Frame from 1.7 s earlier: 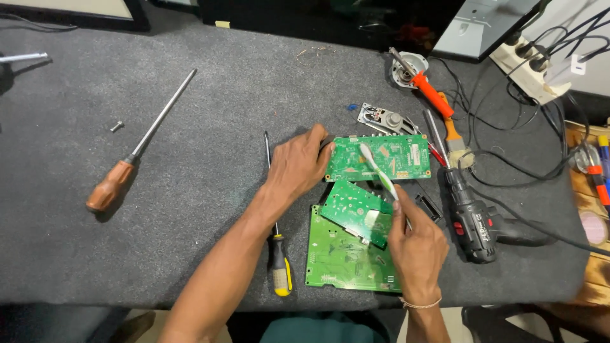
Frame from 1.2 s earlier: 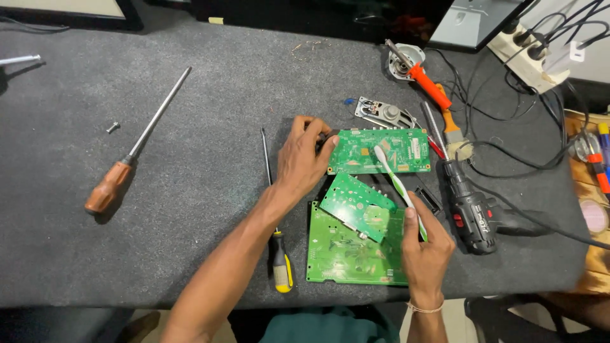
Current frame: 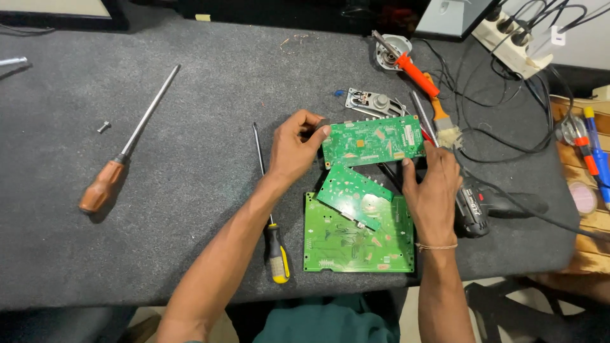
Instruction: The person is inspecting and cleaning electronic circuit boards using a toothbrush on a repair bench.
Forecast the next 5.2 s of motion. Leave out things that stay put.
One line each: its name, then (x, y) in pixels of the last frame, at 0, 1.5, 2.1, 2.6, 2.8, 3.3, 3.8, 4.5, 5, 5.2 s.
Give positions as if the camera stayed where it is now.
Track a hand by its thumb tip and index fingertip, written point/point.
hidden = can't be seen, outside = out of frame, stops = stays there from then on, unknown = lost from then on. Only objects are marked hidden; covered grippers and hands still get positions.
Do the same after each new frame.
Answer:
long green circuit board with orange square: (375, 141) (374, 209) (383, 207) (376, 209) (379, 210) (376, 212) stops
left hand: (326, 128)/(321, 128) (357, 152)/(348, 155) (358, 204)/(362, 193) (359, 212)/(353, 208) (358, 212)/(352, 210) (352, 208)/(353, 206) (353, 209)/(356, 207) (351, 204)/(353, 201) (355, 204)/(356, 202) (356, 207)/(357, 206)
right hand: (408, 164)/(426, 144) (429, 227)/(437, 211) (383, 212)/(395, 192) (369, 208)/(386, 183) (372, 208)/(388, 183) (355, 221)/(377, 180) (353, 220)/(375, 177) (356, 215)/(374, 175) stops

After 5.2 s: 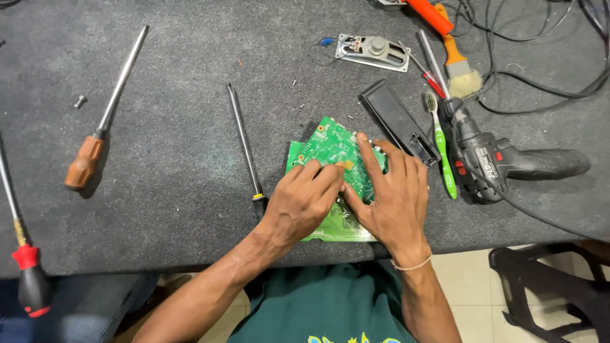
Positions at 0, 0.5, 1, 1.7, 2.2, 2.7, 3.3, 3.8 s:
right hand: (341, 181)/(358, 135) (343, 181)/(360, 136) (344, 182)/(361, 135) (344, 180)/(361, 135) (345, 180)/(363, 136) (343, 182)/(363, 136) (341, 180)/(364, 134) (464, 236)/(453, 233)

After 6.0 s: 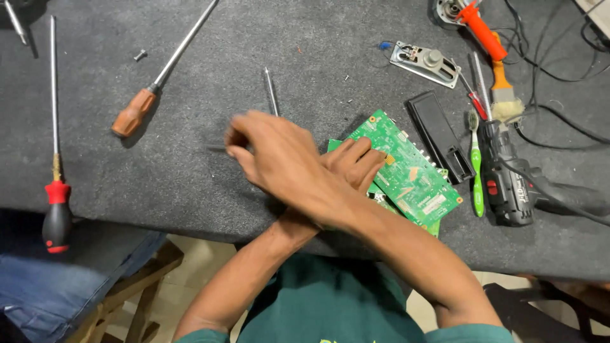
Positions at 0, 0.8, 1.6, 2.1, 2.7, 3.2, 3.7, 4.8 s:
left hand: (378, 157)/(377, 161) (372, 158)/(384, 156) (388, 158)/(392, 157) (386, 159)/(388, 160) stops
right hand: (231, 153)/(236, 148) (412, 154)/(421, 138) (397, 154)/(415, 131) stops

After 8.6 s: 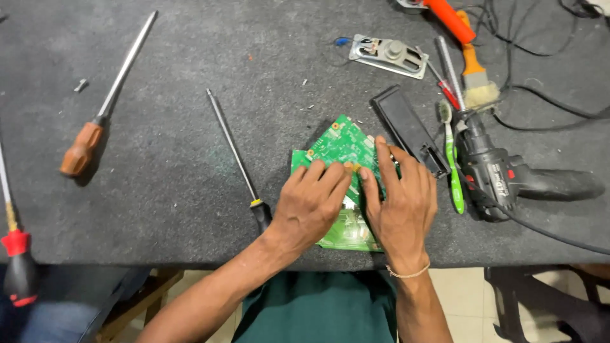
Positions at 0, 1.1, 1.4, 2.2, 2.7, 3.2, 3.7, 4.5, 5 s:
left hand: (341, 172)/(342, 179) (344, 169)/(347, 171) (345, 172)/(345, 176) (345, 173)/(350, 173) (341, 175)/(348, 176) (343, 174)/(349, 174) (344, 171)/(351, 168) (345, 175)/(352, 175) (340, 177)/(352, 174)

